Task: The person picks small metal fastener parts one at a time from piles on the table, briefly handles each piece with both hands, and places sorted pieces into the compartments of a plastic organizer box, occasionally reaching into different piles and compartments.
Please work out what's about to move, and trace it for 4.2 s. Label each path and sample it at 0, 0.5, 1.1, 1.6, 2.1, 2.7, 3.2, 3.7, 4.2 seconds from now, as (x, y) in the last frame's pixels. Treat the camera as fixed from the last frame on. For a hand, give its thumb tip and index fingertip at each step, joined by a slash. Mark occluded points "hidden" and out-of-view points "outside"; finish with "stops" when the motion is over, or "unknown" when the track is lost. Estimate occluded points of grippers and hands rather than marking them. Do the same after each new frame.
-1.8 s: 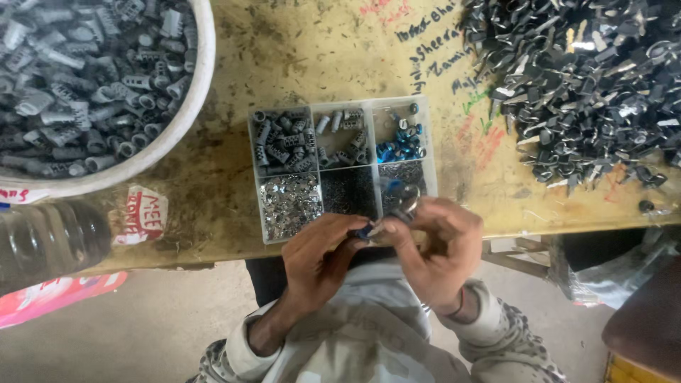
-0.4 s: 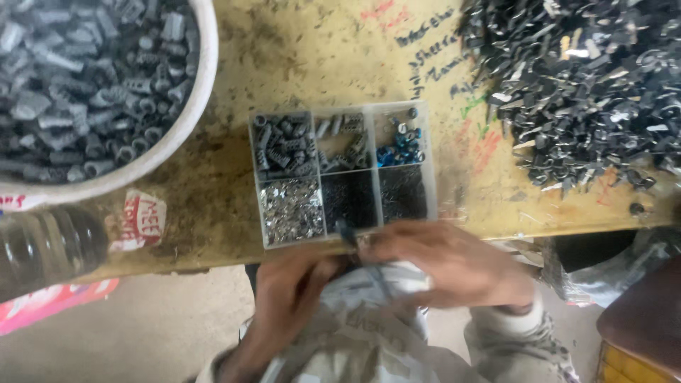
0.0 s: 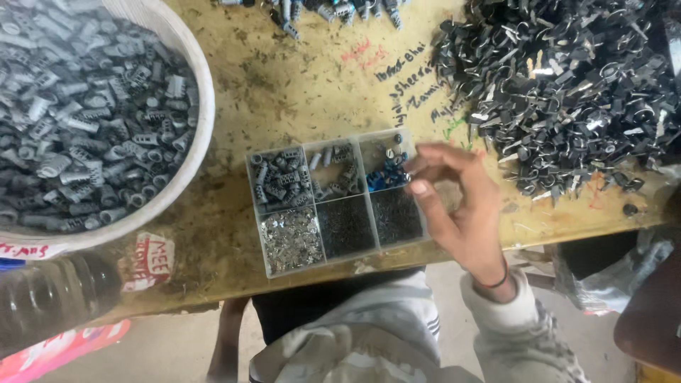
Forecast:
left hand: (264, 266)/(261, 263) (270, 254)/(268, 250) (271, 218)/(269, 214) (274, 221)/(272, 216) (280, 238)/(277, 231) (286, 257)/(282, 246) (289, 253)/(284, 245) (281, 254)/(275, 245) (282, 252)/(280, 243)
right hand: (424, 175)/(428, 150) (472, 219)/(475, 211) (451, 214)/(456, 208) (450, 212)/(453, 207) (351, 225)/(364, 224) (339, 245)/(333, 229) (343, 236)/(338, 227) (342, 232)/(344, 221) (337, 231)/(340, 222)

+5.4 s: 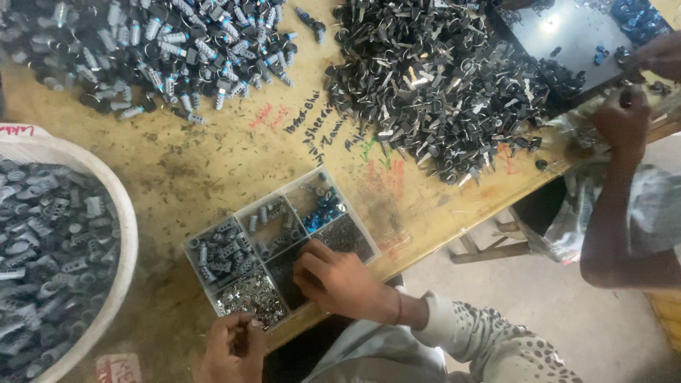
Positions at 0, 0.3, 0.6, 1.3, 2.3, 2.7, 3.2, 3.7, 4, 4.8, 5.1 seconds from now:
left hand: (256, 325)/(249, 319) (258, 325)/(249, 316) (254, 325)/(247, 315) (254, 325)/(247, 314) (284, 305)/(278, 295) (290, 301)/(285, 290) (299, 301)/(294, 285) (299, 298)/(287, 284) (303, 281)/(284, 268) (299, 301)/(276, 276) (301, 286)/(270, 263)
right hand: (299, 283)/(301, 272) (299, 283)/(302, 272) (300, 283)/(301, 272) (300, 283)/(302, 272) (299, 291)/(300, 280) (301, 290)/(300, 278) (307, 291)/(303, 277) (324, 281)/(318, 272) (328, 247)/(327, 244) (332, 258)/(326, 252) (327, 260)/(325, 252)

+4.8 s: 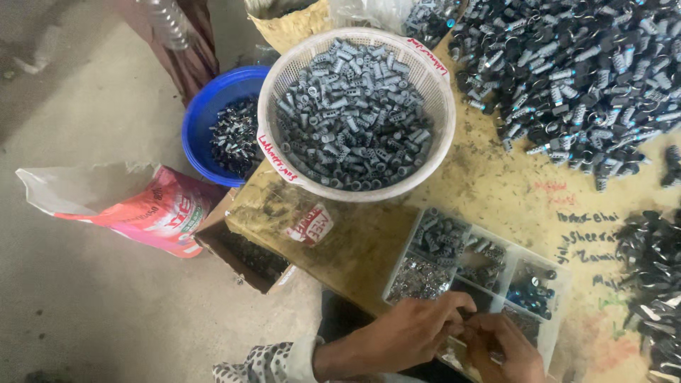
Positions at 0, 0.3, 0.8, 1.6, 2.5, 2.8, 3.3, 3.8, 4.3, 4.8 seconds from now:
grey slotted lock cylinder: hidden hidden hidden hidden hidden hidden hidden hidden (476, 334) (471, 359)
left hand: (452, 337)/(466, 305) (463, 331)/(466, 291) (478, 348)/(477, 353) (465, 350)/(467, 339) (479, 338)/(481, 340) (483, 335)/(482, 341) (463, 347)/(461, 352) (454, 341)/(457, 344) (456, 330)/(458, 331) (458, 358)/(453, 357)
right hand: (472, 336)/(473, 327) (473, 334)/(478, 327) (481, 351)/(495, 327) (524, 346)/(529, 337) (487, 354)/(490, 348) (490, 353)/(493, 341) (474, 369)/(473, 354) (497, 299)/(497, 288) (480, 354)/(484, 325) (481, 365)/(479, 343)

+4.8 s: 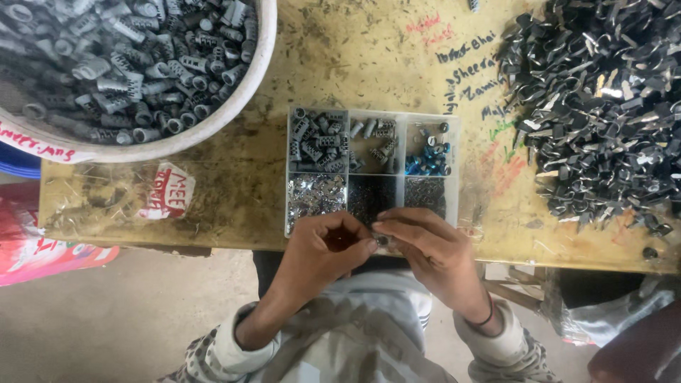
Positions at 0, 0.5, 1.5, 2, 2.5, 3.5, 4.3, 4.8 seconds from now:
grey slotted lock cylinder: (382, 240) (381, 240) (380, 225) (380, 242) (352, 228) (351, 231) (369, 250) hidden
small blue lock cap: hidden hidden (432, 190) (400, 207) (363, 228) (361, 231) (375, 250) hidden
black-headed keys on ring: hidden hidden hidden hidden hidden (484, 175) (391, 251) hidden
left hand: (371, 245)/(368, 245) (378, 238)/(371, 237) (371, 238)/(378, 230) (370, 260)/(379, 244) (365, 234)/(367, 216) (360, 242)/(362, 221) (368, 257)/(375, 239) (368, 256)/(366, 214)
right hand: (394, 240)/(383, 225) (402, 244)/(388, 227) (444, 201)/(441, 182) (393, 249)/(398, 231) (528, 126)/(530, 123) (491, 176)/(492, 162) (397, 248)/(394, 218) (448, 228)/(472, 181)

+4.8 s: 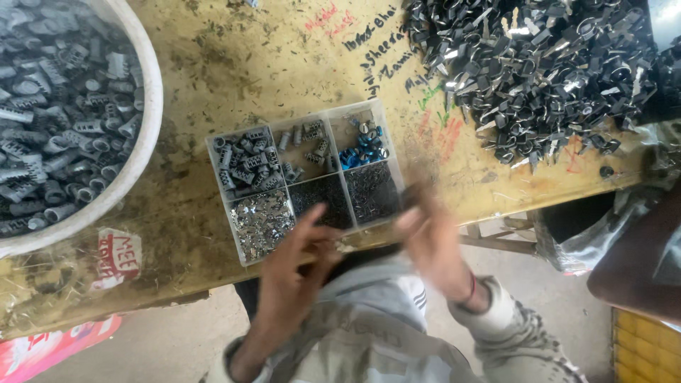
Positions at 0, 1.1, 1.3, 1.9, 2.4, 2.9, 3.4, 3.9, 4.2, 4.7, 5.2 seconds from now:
left hand: (334, 254)/(320, 215) (265, 244)/(262, 232) (284, 245)/(284, 236) (315, 231)/(317, 217) (318, 235)/(322, 223) (316, 237)/(322, 223) (318, 234)/(317, 223) (315, 229)/(319, 225) (318, 232)/(317, 227) (324, 237)/(323, 232) (311, 238)/(312, 227)
right hand: (396, 206)/(407, 153) (322, 219)/(322, 211) (328, 216)/(332, 208) (326, 225)/(323, 219) (335, 231)/(325, 234) (336, 230)/(322, 235) (329, 233)/(334, 223) (363, 210)/(366, 205) (377, 197)/(378, 190) (369, 202)/(372, 193) (338, 239)/(339, 221)

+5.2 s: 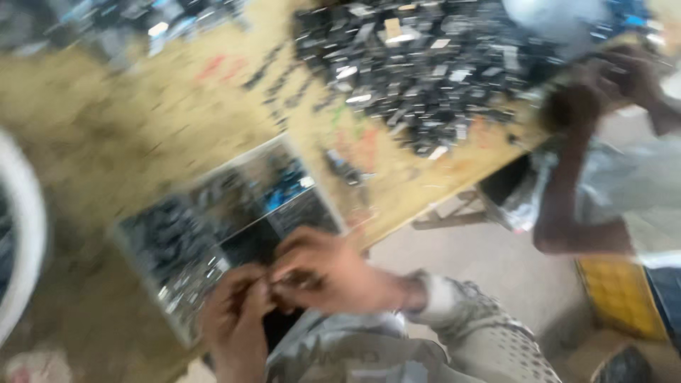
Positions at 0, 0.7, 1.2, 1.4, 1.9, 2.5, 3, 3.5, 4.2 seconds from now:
grey slotted lock cylinder: hidden hidden hidden hidden hidden hidden (257, 275) (272, 275) (270, 285)
left hand: (263, 286)/(261, 275) (240, 292)/(241, 282) (242, 315)/(246, 305) (242, 316)/(253, 308) (238, 308)/(242, 302) (232, 297)/(238, 294) (245, 292)/(249, 288) (266, 289)/(269, 291) (262, 288)/(262, 294)
right hand: (282, 287)/(277, 270) (279, 298)/(271, 279) (275, 315)/(261, 312) (270, 326)/(254, 315) (220, 225)/(202, 214) (254, 235)/(234, 224) (272, 285)/(253, 267) (286, 271)/(264, 260) (290, 279)/(265, 276)

